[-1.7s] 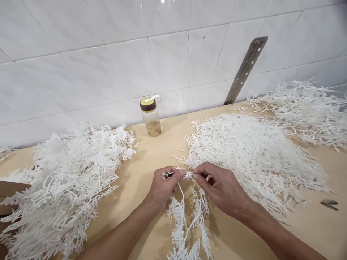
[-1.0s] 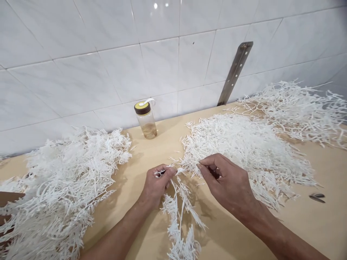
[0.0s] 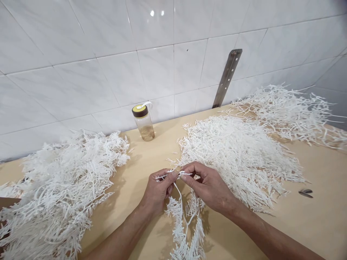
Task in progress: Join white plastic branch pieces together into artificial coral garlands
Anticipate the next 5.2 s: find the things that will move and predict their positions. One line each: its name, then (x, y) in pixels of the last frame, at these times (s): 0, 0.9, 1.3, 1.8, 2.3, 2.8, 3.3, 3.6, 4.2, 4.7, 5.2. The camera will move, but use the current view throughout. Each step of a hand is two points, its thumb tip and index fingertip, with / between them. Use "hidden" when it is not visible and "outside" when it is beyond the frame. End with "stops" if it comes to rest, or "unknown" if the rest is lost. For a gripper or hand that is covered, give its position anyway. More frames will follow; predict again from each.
white plastic coral branch: (185, 213) (183, 214) (184, 207) (183, 204) (180, 210) (181, 210) (183, 218) (183, 217) (183, 222) (181, 212) (186, 220)
left hand: (178, 171)/(174, 182) (179, 171)/(172, 181) (182, 173)/(176, 185) (177, 171)/(174, 180) (170, 166)/(167, 177) (173, 167)/(171, 176) (177, 172)/(174, 178) (175, 170)/(172, 178) (177, 171)/(171, 179) (170, 166)/(166, 173) (176, 170)/(173, 178)
right hand: (183, 175)/(183, 178) (187, 175)/(191, 184) (185, 172)/(187, 181) (184, 176)/(185, 183) (209, 160)/(212, 162) (195, 169)/(191, 161) (180, 172)/(183, 174) (178, 175)/(182, 179) (179, 180)/(181, 183) (195, 168)/(197, 170) (187, 174)/(184, 171)

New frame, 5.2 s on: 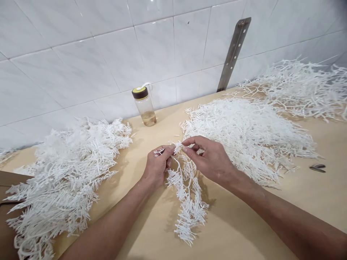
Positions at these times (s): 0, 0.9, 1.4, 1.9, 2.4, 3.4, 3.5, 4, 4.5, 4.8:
white plastic coral branch: (185, 189) (189, 193) (192, 193) (191, 193) (187, 195) (187, 196) (187, 196) (187, 196) (178, 190) (181, 189)
left hand: (176, 145)/(173, 155) (181, 147)/(176, 159) (180, 147)/(176, 158) (180, 148)/(177, 158) (177, 146)/(172, 155) (182, 148)/(178, 157) (182, 148)/(179, 156) (181, 148)/(176, 158) (173, 143)/(171, 153) (172, 143)/(173, 154)
right hand: (187, 147)/(184, 146) (182, 153)/(183, 157) (185, 152)/(184, 156) (185, 153)/(183, 156) (182, 164)/(180, 169) (183, 153)/(182, 156) (183, 153)/(182, 159) (184, 155)/(185, 161) (185, 157)/(186, 161) (209, 135)/(207, 135)

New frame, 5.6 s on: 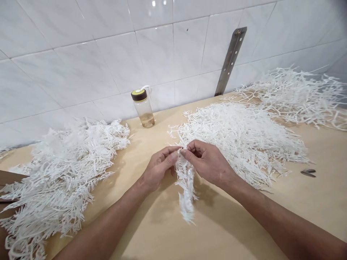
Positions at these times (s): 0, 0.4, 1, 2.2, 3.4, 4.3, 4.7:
white plastic coral branch: (184, 176) (173, 172) (173, 162) (175, 166) (166, 161) (162, 159) (163, 163)
left hand: (180, 153)/(182, 151) (177, 152)/(177, 156) (173, 149)/(172, 148) (173, 149)/(172, 156) (160, 147)/(167, 148) (156, 143)/(163, 150) (166, 161)/(166, 159)
right hand: (182, 152)/(187, 158) (185, 149)/(189, 153) (187, 143)/(190, 148) (188, 145)/(182, 147) (185, 147)/(189, 153) (196, 137)/(197, 140) (192, 143)/(192, 144)

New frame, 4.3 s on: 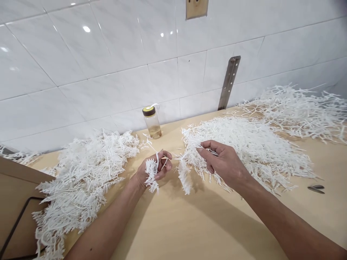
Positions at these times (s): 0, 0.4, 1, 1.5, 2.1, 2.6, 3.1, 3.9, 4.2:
white plastic coral branch: (168, 166) (169, 170) (172, 193) (174, 194) (168, 188) (157, 192) (158, 194) (167, 190) (167, 190)
left hand: (163, 152)/(169, 159) (171, 168)/(171, 167) (150, 174)/(153, 172) (179, 173)/(178, 181) (170, 167)/(168, 177) (162, 165)/(157, 175) (170, 166)/(167, 172) (183, 172)/(175, 177) (182, 171)/(176, 178)
right hand: (197, 149)/(199, 151) (194, 153)/(195, 155) (180, 174)/(178, 171) (178, 174)/(177, 169) (181, 176)/(178, 173) (176, 198)/(175, 204) (172, 208)/(172, 214) (183, 170)/(183, 173) (181, 173)/(183, 176)

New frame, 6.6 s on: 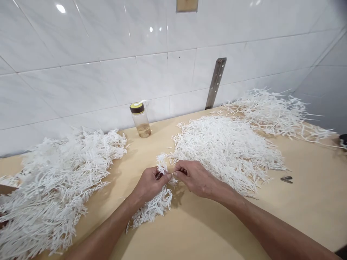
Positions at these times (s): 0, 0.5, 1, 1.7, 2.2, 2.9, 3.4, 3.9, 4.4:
left hand: (173, 175)/(164, 181) (174, 178)/(166, 188) (170, 171)/(166, 179) (171, 172)/(161, 180) (173, 176)/(165, 182) (173, 171)/(165, 180) (173, 175)/(167, 177) (171, 171)/(161, 181) (167, 168)/(157, 179)
right hand: (177, 171)/(179, 179) (176, 173)/(177, 179) (187, 160)/(184, 162) (175, 172)/(173, 177) (176, 168)/(176, 174) (173, 171)/(172, 172) (173, 170)/(174, 176) (172, 170)/(172, 176) (173, 175)/(171, 182)

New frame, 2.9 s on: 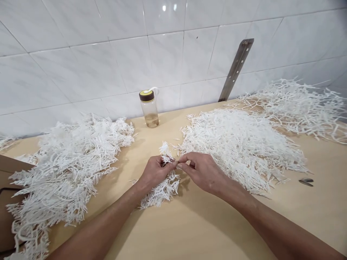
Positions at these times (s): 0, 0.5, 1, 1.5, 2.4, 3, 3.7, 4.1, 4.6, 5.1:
white plastic coral branch: (164, 180) (164, 180) (163, 180) (163, 180) (164, 180) (165, 182) (157, 174) (157, 175) (164, 181) (164, 181)
left hand: (182, 162)/(173, 171) (182, 166)/(175, 168) (180, 162)/(169, 171) (176, 159)/(165, 169) (176, 159)/(174, 172) (179, 161)/(173, 171) (168, 155)/(162, 163) (170, 155)/(165, 165) (178, 161)/(171, 171) (176, 161)/(166, 170)
right hand: (182, 162)/(179, 163) (182, 162)/(182, 168) (181, 162)/(181, 167) (181, 166)/(179, 173) (193, 151)/(191, 150) (181, 164)/(182, 169) (176, 171)/(174, 178) (198, 148)/(195, 147) (180, 164)/(180, 166) (181, 167)/(182, 175)

